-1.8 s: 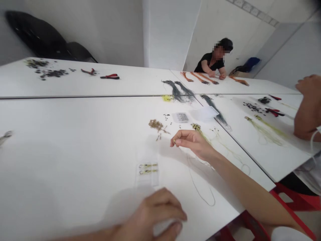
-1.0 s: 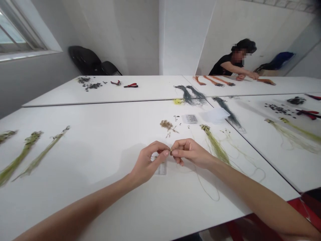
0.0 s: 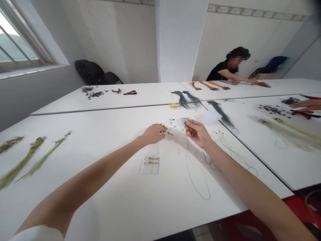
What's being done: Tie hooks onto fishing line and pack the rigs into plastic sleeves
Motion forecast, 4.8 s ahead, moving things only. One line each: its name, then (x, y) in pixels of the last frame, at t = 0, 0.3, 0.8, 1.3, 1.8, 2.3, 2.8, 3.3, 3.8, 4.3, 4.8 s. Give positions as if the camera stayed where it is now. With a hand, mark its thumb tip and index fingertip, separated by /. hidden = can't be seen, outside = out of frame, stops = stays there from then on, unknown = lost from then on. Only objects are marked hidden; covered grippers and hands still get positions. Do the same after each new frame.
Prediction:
yellow-green fishing line with beads: (189, 171) (188, 172) (188, 170) (186, 177) stops
small brass swivel hook: hidden (166, 131) (171, 133) (159, 157) (160, 159) (160, 162) (161, 161) (159, 159) stops
left hand: (165, 135)/(164, 139) (163, 136)/(164, 139) (169, 137)/(172, 134) (158, 161)/(159, 152) (159, 160)/(159, 152) (160, 163)/(160, 151) (159, 161)/(162, 162) (156, 158)/(158, 162) stops
right hand: (187, 123)/(186, 125) (183, 127)/(182, 129) (178, 131)/(178, 134) (163, 156)/(164, 158) (163, 159)/(165, 161) (163, 160)/(164, 163) (161, 162)/(162, 164) (160, 164)/(161, 162) (161, 162)/(160, 164) (162, 162)/(163, 167) (164, 164)/(166, 168)

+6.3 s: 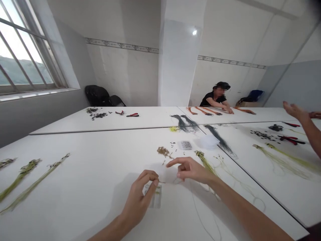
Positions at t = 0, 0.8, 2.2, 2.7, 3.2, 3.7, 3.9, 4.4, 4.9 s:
yellow-green fishing line with beads: (195, 202) (197, 210) (198, 212) (198, 212) (197, 210) (197, 209) (196, 209) (197, 209) (200, 212)
small brass swivel hook: (160, 181) (163, 185) (166, 190) (165, 190) (158, 181) (164, 189) (160, 183) (162, 186) (166, 188)
left hand: (156, 181)/(158, 186) (160, 184)/(164, 191) (164, 190)/(167, 197) (163, 190)/(165, 200) (157, 181)/(160, 189) (162, 189)/(164, 198) (158, 183)/(161, 191) (160, 185)/(163, 193) (165, 189)/(167, 196)
right hand: (178, 179)/(169, 171) (167, 186)/(169, 189) (172, 190)/(173, 193) (169, 189)/(171, 194) (169, 188)/(171, 192) (169, 184)/(170, 187) (167, 187)/(169, 191) (169, 181)/(171, 184) (170, 187)/(171, 191)

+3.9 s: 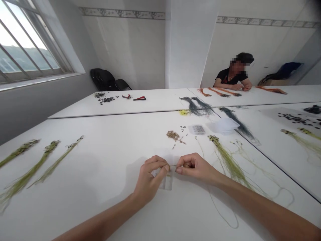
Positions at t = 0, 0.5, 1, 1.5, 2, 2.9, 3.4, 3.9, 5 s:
yellow-green fishing line with beads: (210, 194) (211, 194) (213, 197) (213, 197) (213, 197) (215, 202) stops
small brass swivel hook: (169, 166) (172, 169) (176, 171) (174, 168) (179, 177) (175, 171) (178, 177) (181, 183) (182, 180)
left hand: (167, 167)/(171, 174) (169, 168)/(172, 175) (175, 172)/(177, 178) (173, 169)/(174, 175) (177, 180)/(178, 188) (173, 169)/(178, 173) (178, 179)/(180, 178) (177, 182)/(183, 181) (180, 183)/(182, 173)
right hand: (177, 171)/(179, 175) (179, 165)/(181, 167) (180, 171)/(181, 174) (180, 171)/(181, 174) (182, 173)/(185, 175) (184, 172)/(181, 174) (184, 182)/(183, 182) (187, 189)/(184, 189) (185, 188)/(184, 187)

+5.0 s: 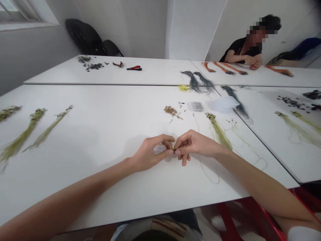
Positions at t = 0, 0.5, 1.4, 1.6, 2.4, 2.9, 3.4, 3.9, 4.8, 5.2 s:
small brass swivel hook: (174, 149) (174, 149) (173, 142) (173, 141) (174, 136) (174, 135) (174, 136) (173, 136) (170, 136) (173, 134)
left hand: (171, 152)/(174, 144) (171, 151)/(173, 140) (173, 144)/(176, 145) (172, 142)/(176, 144) (173, 142)/(176, 135) (172, 138)/(179, 136) (174, 140)/(177, 146) (173, 141)/(174, 149) (171, 135)/(171, 143) (173, 136)/(173, 138)
right hand: (177, 156)/(175, 155) (177, 155)/(176, 155) (172, 149)/(173, 150) (171, 145)/(171, 148) (175, 139)/(173, 144) (177, 134)/(180, 138) (175, 136)/(177, 138) (175, 137)/(175, 139) (181, 128)/(184, 132) (175, 139)/(177, 142)

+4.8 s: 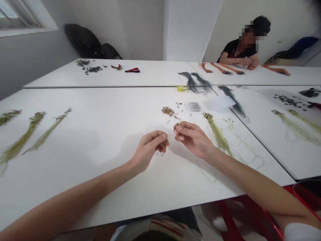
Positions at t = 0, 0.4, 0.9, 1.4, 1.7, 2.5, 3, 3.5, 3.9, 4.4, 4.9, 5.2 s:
left hand: (167, 135)/(168, 143) (170, 136)/(169, 138) (166, 132)/(168, 134) (169, 135)/(171, 141) (169, 137)/(171, 143) (168, 138)/(168, 147) (170, 138)/(170, 144) (168, 137)/(172, 138) (169, 136)/(171, 140) (172, 139)/(178, 138) (172, 140)/(176, 145) (171, 140)/(174, 147)
right hand: (177, 128)/(180, 132) (171, 139)/(173, 142) (172, 137)/(173, 139) (169, 143)/(170, 146) (169, 145)/(171, 147) (169, 148)/(173, 150) (170, 145)/(172, 148) (171, 142)/(172, 144) (170, 143)/(171, 144) (173, 135)/(177, 138) (172, 136)/(175, 139) (173, 136)/(174, 142)

